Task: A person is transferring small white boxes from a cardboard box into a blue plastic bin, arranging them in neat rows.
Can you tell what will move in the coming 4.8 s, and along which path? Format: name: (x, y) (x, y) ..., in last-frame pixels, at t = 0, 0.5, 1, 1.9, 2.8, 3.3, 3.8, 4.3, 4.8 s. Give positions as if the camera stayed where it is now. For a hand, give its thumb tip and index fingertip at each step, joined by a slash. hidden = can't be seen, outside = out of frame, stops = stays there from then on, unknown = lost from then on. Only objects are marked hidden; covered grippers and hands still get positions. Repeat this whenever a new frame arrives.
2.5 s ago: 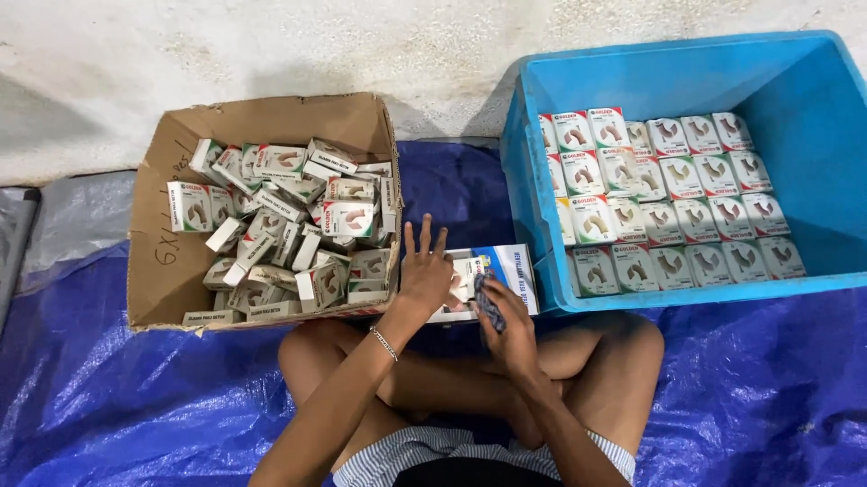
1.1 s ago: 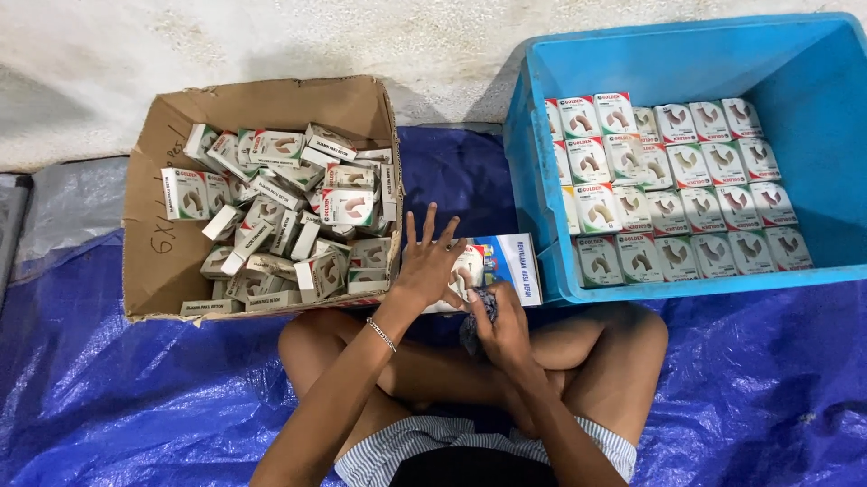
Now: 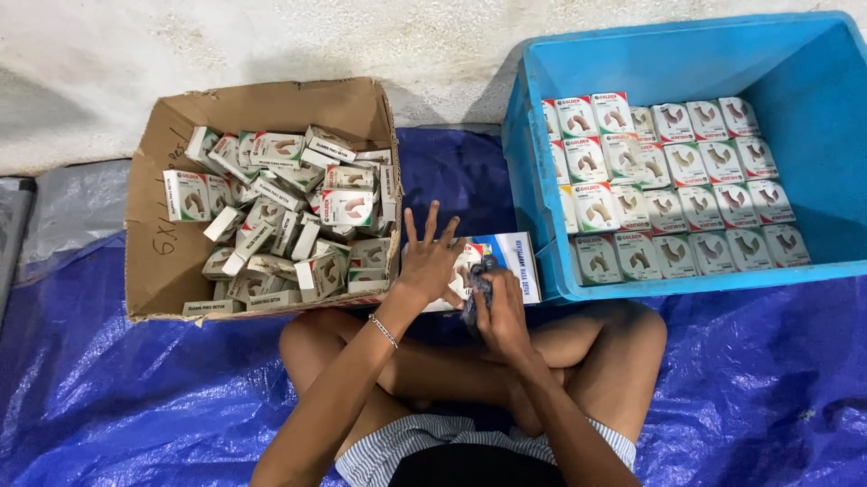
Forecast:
dark blue patterned cloth: (477, 295) (478, 297) (499, 271) (473, 271) (460, 273) (494, 273) (478, 270) stops
small white box with red and green corners: (463, 273) (464, 267) (463, 272) (457, 273) (461, 263) (456, 268) (448, 260) (497, 234) (617, 195)
left hand: (460, 306)/(462, 244) (459, 302)/(460, 239) (449, 304)/(452, 231) (447, 301)/(453, 241) (437, 279)/(450, 242) (438, 300)/(439, 239) (434, 294)/(428, 229) (482, 276)/(472, 205) (604, 228)/(589, 169)
right hand: (475, 288)/(481, 281) (465, 298)/(472, 286) (496, 252)/(499, 231) (470, 277)/(470, 262) (446, 287)/(445, 273) (489, 273)/(495, 254) (478, 290)/(475, 226) (502, 284)/(515, 197) (636, 235)/(633, 150)

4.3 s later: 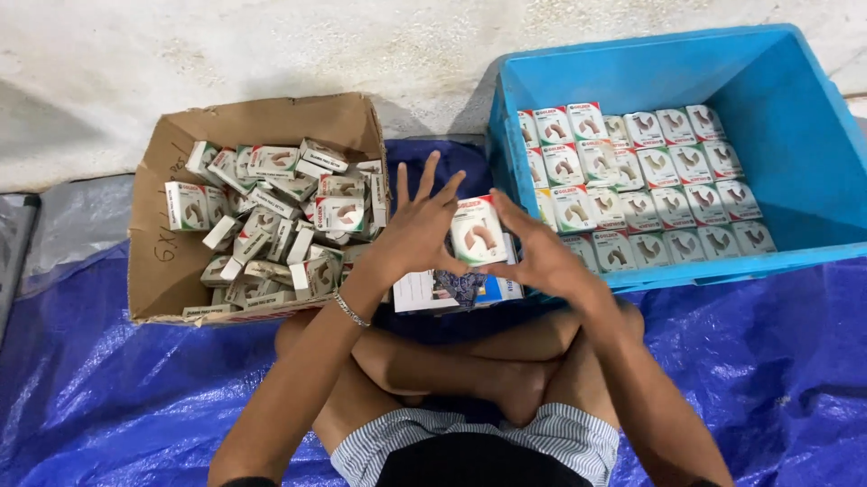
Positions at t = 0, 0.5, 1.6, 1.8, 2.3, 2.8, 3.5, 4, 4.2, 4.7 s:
small white box with red and green corners: (477, 231) (585, 197) (611, 209) (607, 208) (608, 207) (601, 203) (612, 205) stops
left hand: (464, 271)/(453, 206) (576, 224)/(560, 171) (603, 225)/(594, 211) (599, 218)/(596, 209) (593, 220)/(594, 208) (585, 205)/(581, 197) (463, 190)/(456, 168) (349, 188)/(345, 163) (329, 189)/(313, 188) (273, 160)/(253, 169)
right hand: (482, 276)/(490, 195) (604, 229)/(598, 152) (620, 233)/(614, 178) (618, 230)/(614, 185) (611, 230)/(625, 184) (595, 229)/(596, 189) (444, 170)/(453, 175) (332, 186)/(336, 186) (321, 175)/(320, 167) (298, 176)/(310, 137)

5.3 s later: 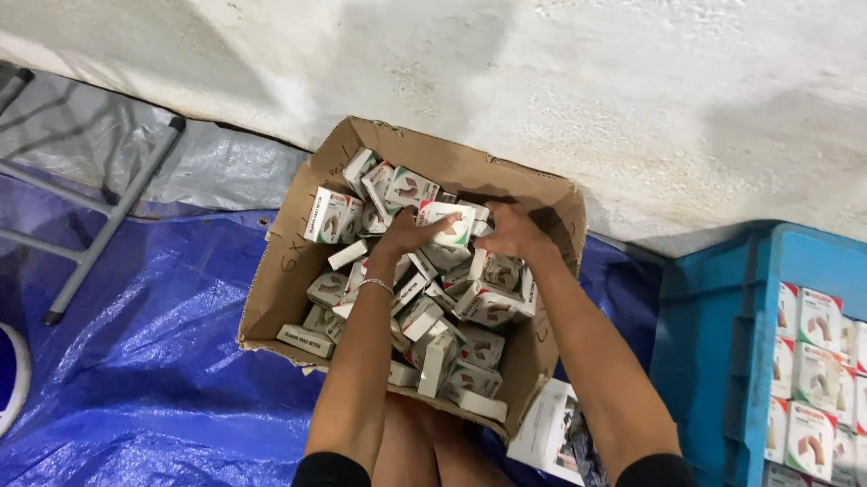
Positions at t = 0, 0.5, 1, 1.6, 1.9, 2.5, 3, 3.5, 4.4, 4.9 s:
dark blue patterned cloth: (585, 446) (585, 446) (585, 446) (585, 446) (585, 446) (585, 446) (585, 446) (643, 446) (589, 453) (603, 441)
small white box with red and green corners: (446, 225) (503, 280) (500, 344) (497, 381) (517, 376) (563, 392) (581, 420) (589, 441) stops
small white box with black side lettering: (475, 216) (524, 244) hidden hidden hidden hidden hidden hidden hidden hidden
left hand: (457, 215)/(416, 217) (539, 279)/(505, 277) (546, 345)/(504, 313) (533, 375)/(506, 343) (551, 364)/(515, 354) (551, 443)/(574, 361) (560, 454)/(602, 394) (595, 477)/(600, 405) (563, 453)/(578, 389) (563, 457)/(576, 397)
right hand: (470, 246)/(492, 211) (524, 298)/(527, 232) (517, 354)/(526, 290) (517, 410)/(524, 329) (507, 410)/(521, 319) (550, 444)/(590, 363) (582, 479)/(612, 397) (654, 444)/(647, 408) (583, 475)/(582, 451) (587, 450)/(586, 425)

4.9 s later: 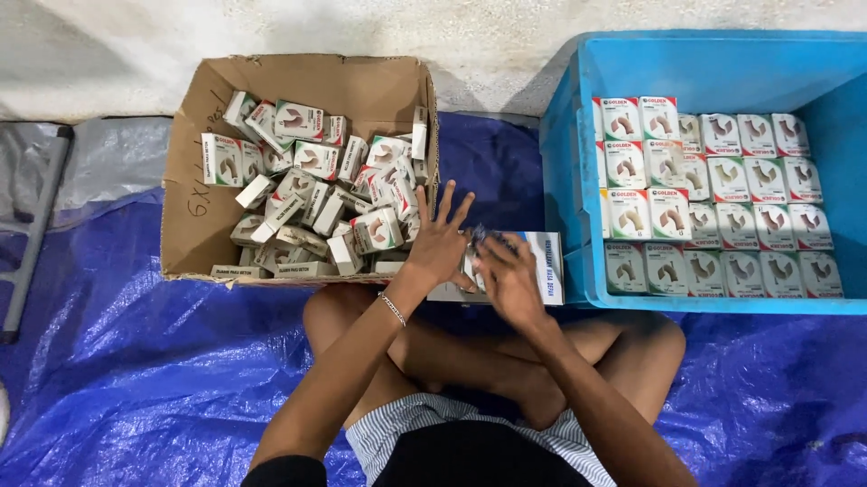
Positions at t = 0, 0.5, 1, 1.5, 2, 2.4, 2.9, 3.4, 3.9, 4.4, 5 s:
dark blue patterned cloth: (488, 254) (507, 245) (506, 267) (516, 249) (486, 241) (491, 264) (501, 253) (505, 253) (510, 260) (508, 249) (501, 270)
right hand: (471, 260)/(472, 247) (484, 257)/(487, 248) (493, 288)/(484, 277) (507, 256)/(508, 235) (472, 258)/(479, 232) (476, 287)/(475, 271) (480, 273)/(479, 261) (488, 266)/(484, 258) (489, 274)/(486, 261) (493, 255)/(486, 235) (486, 286)/(482, 271)

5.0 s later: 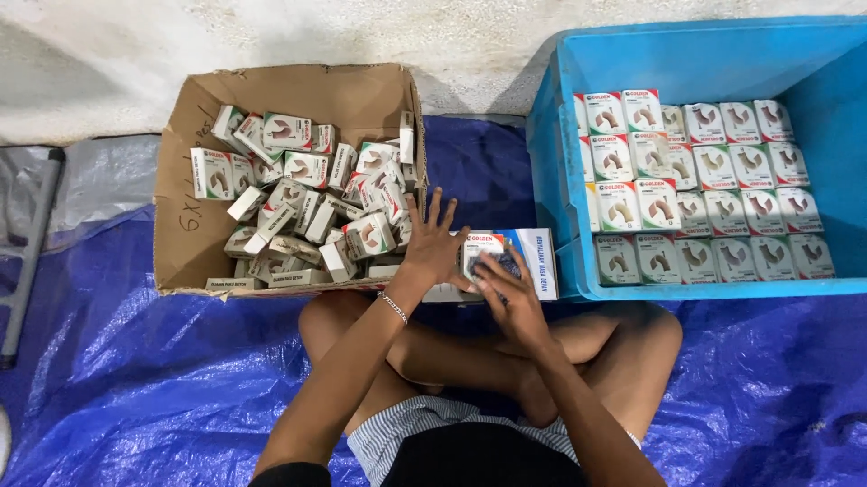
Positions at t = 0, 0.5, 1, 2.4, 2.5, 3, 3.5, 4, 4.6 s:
dark blue patterned cloth: (493, 268) (498, 253) (487, 268) (494, 276) (494, 272) (509, 255) (504, 273) (502, 238) (510, 276)
left hand: (472, 289)/(468, 231) (476, 293)/(466, 231) (469, 288)/(466, 231) (476, 291)/(466, 231) (475, 291)/(467, 231) (476, 292)/(466, 230) (473, 292)/(481, 232) (470, 292)/(479, 231) (471, 292)/(457, 260)
right hand: (479, 285)/(474, 270) (479, 260)/(487, 234) (469, 281)/(465, 265) (475, 287)/(474, 267) (475, 280)/(472, 264) (496, 243)/(508, 233) (490, 283)/(500, 258) (496, 231)/(498, 229) (504, 284)/(508, 275)

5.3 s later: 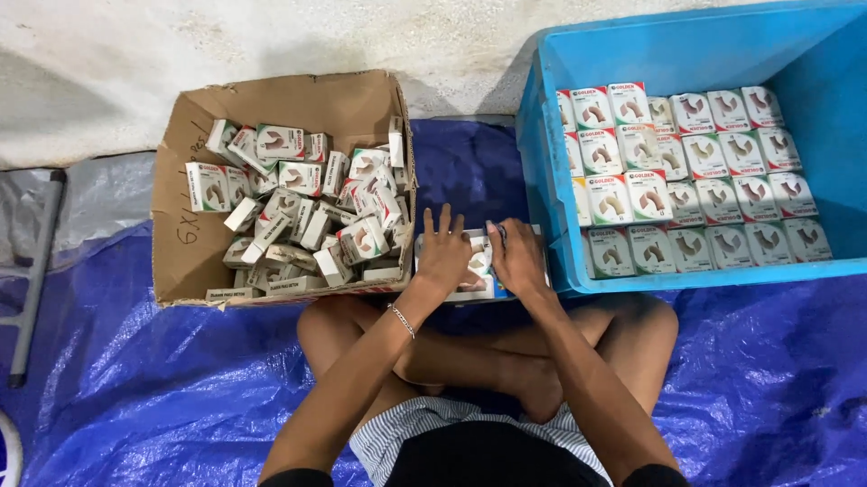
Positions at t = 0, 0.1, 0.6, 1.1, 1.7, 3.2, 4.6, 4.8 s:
dark blue patterned cloth: (504, 246) (503, 248) (505, 251) (497, 277) (514, 263) (500, 247) (499, 261) (497, 247)
left hand: (477, 281)/(460, 240) (478, 282)/(461, 239) (475, 284)/(464, 240) (474, 282)/(463, 239) (492, 269)/(446, 266) (475, 295)/(460, 233) stops
right hand: (488, 228)/(498, 239) (491, 231)/(501, 248) (487, 235)/(496, 250) (470, 296)/(486, 259) (511, 275)/(523, 246) (483, 243)/(486, 225) (483, 257)/(487, 239) (483, 241)/(486, 224)

